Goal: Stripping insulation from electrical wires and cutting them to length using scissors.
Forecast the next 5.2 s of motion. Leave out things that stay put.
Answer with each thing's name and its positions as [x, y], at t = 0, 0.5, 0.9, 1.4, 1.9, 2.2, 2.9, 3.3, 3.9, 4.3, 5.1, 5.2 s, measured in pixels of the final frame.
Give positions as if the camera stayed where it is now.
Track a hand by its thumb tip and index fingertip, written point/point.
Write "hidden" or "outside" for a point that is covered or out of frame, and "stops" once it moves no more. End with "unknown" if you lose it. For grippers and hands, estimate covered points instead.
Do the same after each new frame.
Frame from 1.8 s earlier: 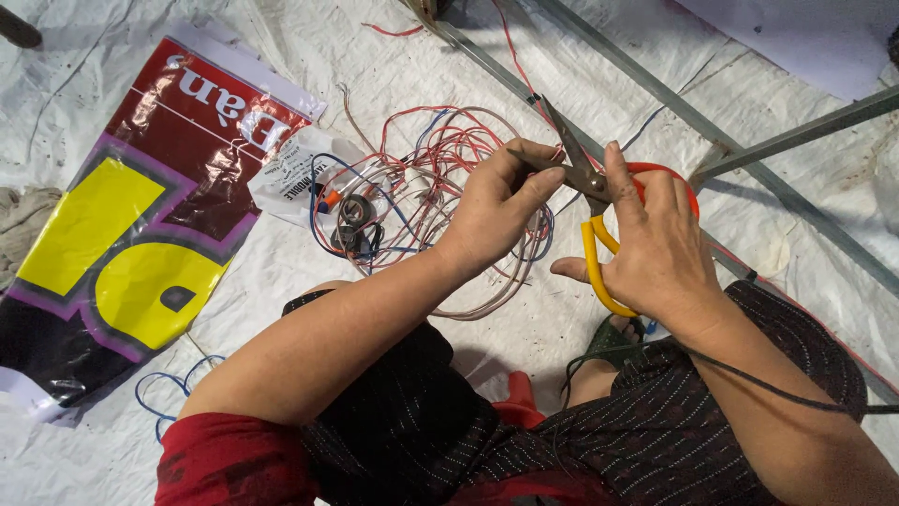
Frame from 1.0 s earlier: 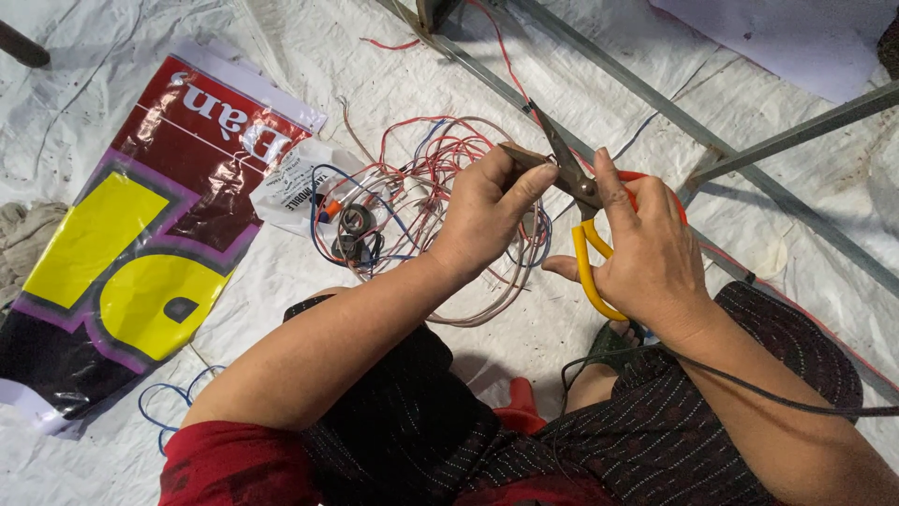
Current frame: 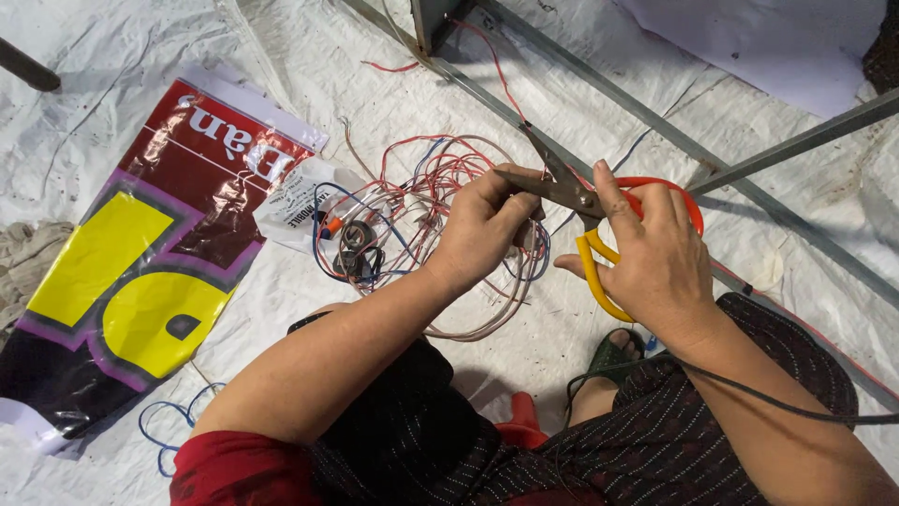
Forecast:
scissors with yellow and red handles: [586, 201] [582, 206] [609, 186] [585, 199] stops
left hand: [527, 199]/[541, 183] [519, 198]/[535, 195] [522, 192]/[540, 188] [522, 193]/[543, 178] [535, 192]/[544, 178] [536, 193]/[543, 184] [535, 191]/[531, 200] [525, 201]/[546, 183] [526, 197]/[540, 191] [527, 185]/[543, 175] stops
right hand: [559, 263]/[596, 164] [567, 253]/[594, 173] [573, 243]/[625, 143] [558, 270]/[585, 164] [556, 265]/[587, 164] [556, 264]/[587, 167] [559, 263]/[589, 164] [558, 272]/[587, 166] [568, 248]/[590, 171] [559, 275]/[594, 162] [559, 266]/[592, 165] [560, 266]/[590, 167]

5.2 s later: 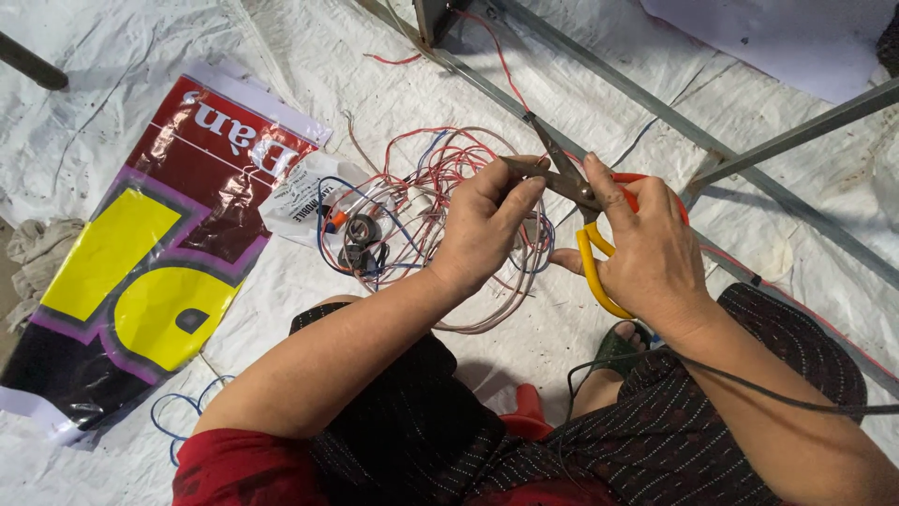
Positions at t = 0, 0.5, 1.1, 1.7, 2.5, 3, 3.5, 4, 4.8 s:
left hand: [535, 187]/[545, 171] [532, 186]/[541, 175] [530, 181]/[537, 177] [525, 190]/[539, 175] [529, 180]/[545, 170] [525, 179]/[542, 168] [538, 186]/[547, 171] [536, 182]/[539, 190] [537, 186]/[545, 164]
right hand: [559, 262]/[588, 161] [556, 258]/[586, 156] [557, 254]/[596, 150] [560, 249]/[596, 150] [568, 246]/[580, 169] [557, 276]/[594, 158] [559, 262]/[594, 156] [553, 258]/[595, 154] [551, 270]/[593, 154]

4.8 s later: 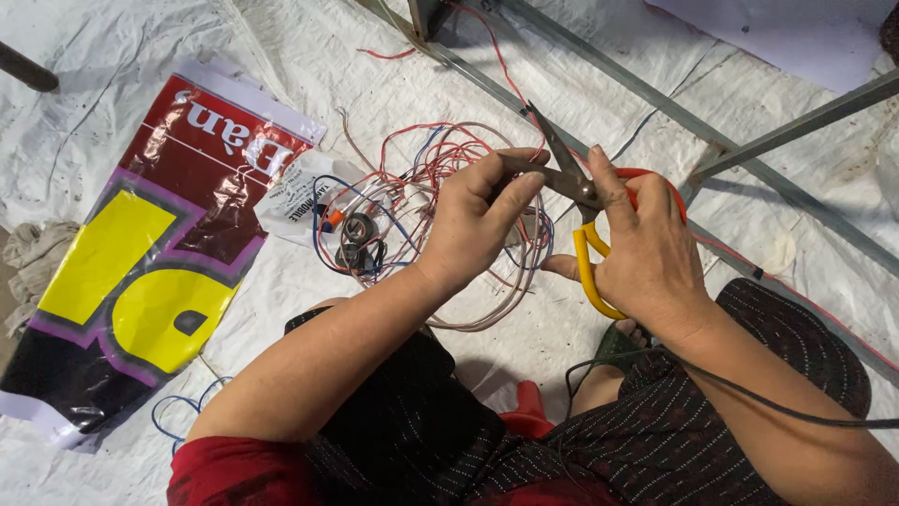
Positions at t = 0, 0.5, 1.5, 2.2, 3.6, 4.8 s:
short thin red and white wire: [535, 159] [537, 163] [530, 168] [540, 160] [525, 161] [570, 138]
left hand: [533, 183]/[542, 161] [536, 180]/[533, 192] [534, 187]/[540, 159] [534, 168]/[537, 155] [520, 184]/[536, 172] [547, 150]/[566, 141]
right hand: [549, 268]/[591, 149] [551, 268]/[593, 148] [562, 267]/[578, 178] [612, 186]/[571, 187] [544, 273]/[585, 155] [551, 249]/[620, 129]

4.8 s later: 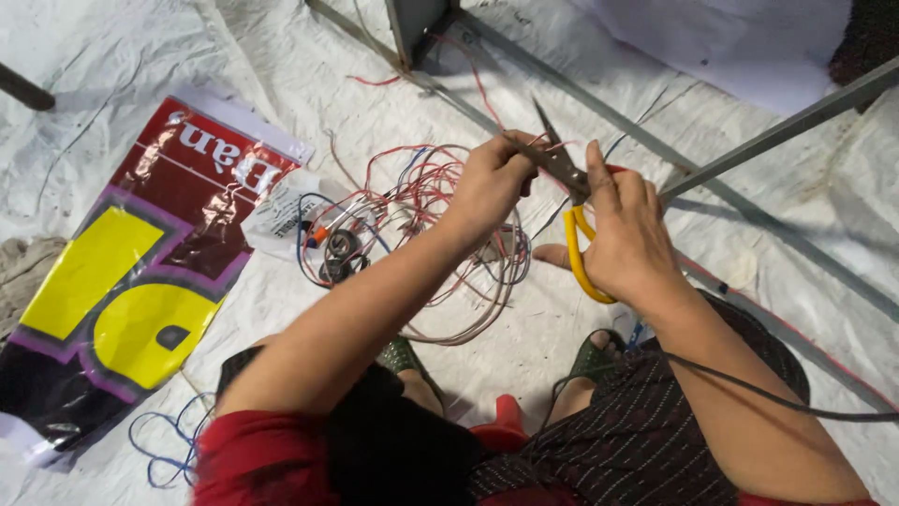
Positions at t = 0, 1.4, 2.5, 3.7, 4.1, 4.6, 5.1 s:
scissors with yellow and red handles: [577, 183] [594, 208] [609, 213] [619, 206] [612, 204] stops
short thin red and white wire: [549, 149] [558, 181] [564, 194] [549, 186] [555, 197] [558, 190] [561, 188]
left hand: [529, 161]/[546, 152] [568, 213]/[562, 206] [562, 216]/[575, 200] [552, 202]/[560, 203] [566, 213]/[570, 184] [561, 207]/[554, 217] [561, 210]/[556, 210]
right hand: [538, 253]/[593, 139] [558, 275]/[603, 173] [582, 283]/[619, 184] [592, 271]/[638, 181] [586, 272]/[628, 184] [586, 265]/[624, 183] [586, 265]/[621, 177]

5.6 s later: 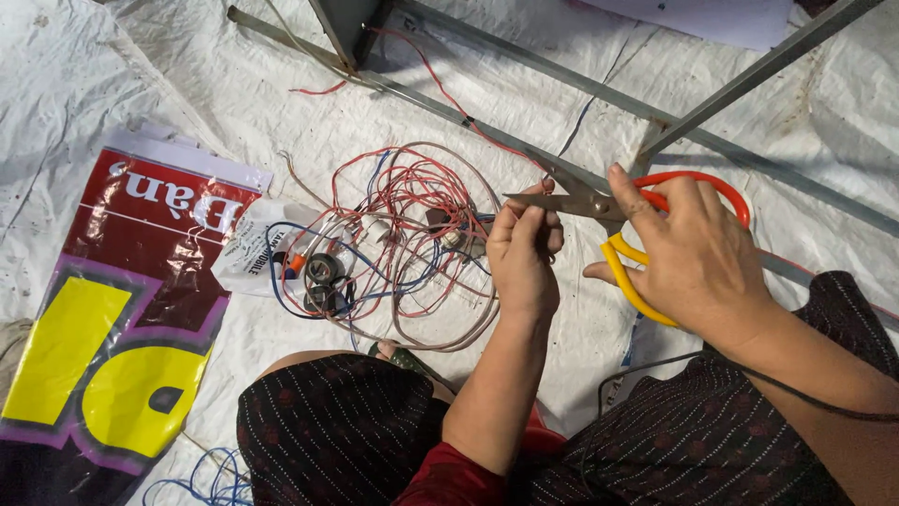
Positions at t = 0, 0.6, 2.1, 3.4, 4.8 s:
scissors with yellow and red handles: [601, 207] [603, 202] [591, 195] [606, 195] [648, 154]
short thin red and white wire: [544, 191] [547, 192] [545, 202] [553, 187] [604, 215]
left hand: [534, 211]/[543, 198] [556, 214]/[552, 194] [539, 201]/[538, 208] [554, 209]/[545, 217] [612, 224]/[616, 218]
right hand: [587, 274]/[608, 163] [587, 271]/[615, 164] [609, 242]/[607, 169] [595, 266]/[610, 173] [624, 216]/[628, 146]

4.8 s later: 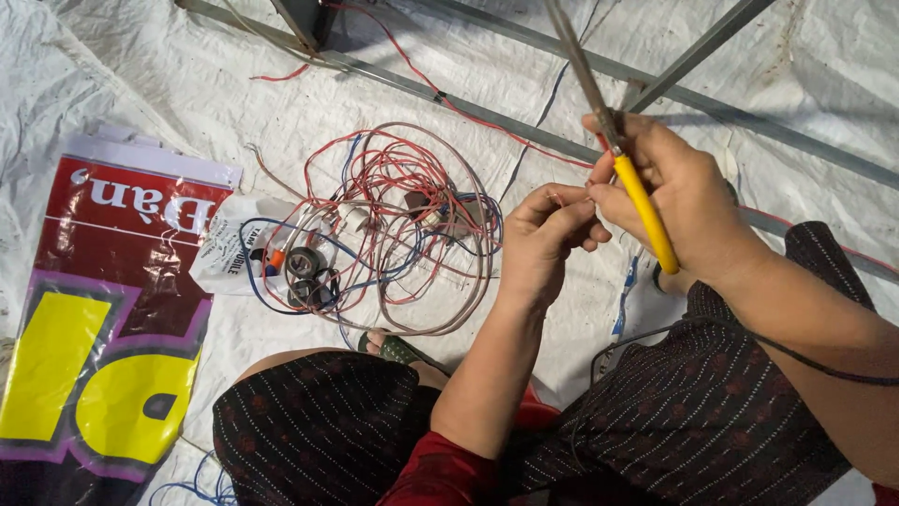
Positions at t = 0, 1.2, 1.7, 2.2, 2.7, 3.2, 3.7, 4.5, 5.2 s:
scissors with yellow and red handles: [611, 134] [646, 131] [615, 138] [599, 187] [576, 186] [567, 189] [571, 185] stops
short thin red and white wire: [573, 201] [611, 226] [544, 173] [527, 172] [511, 165] [505, 170] [507, 168] [520, 164] [518, 168]
left hand: [584, 210]/[588, 203] [606, 242]/[613, 236] [536, 192]/[540, 190] [522, 202]/[526, 182] [507, 207]/[510, 180] [498, 198]/[496, 208] [503, 194]/[500, 203] [523, 198]/[519, 179] [521, 200]/[513, 202]
right hand: [592, 201]/[590, 127] [628, 207]/[608, 124] [617, 212]/[624, 105] [606, 268]/[617, 152] [575, 268]/[594, 150] [558, 270]/[584, 153] [560, 265]/[590, 146] [560, 266]/[597, 142] [562, 263]/[594, 136]

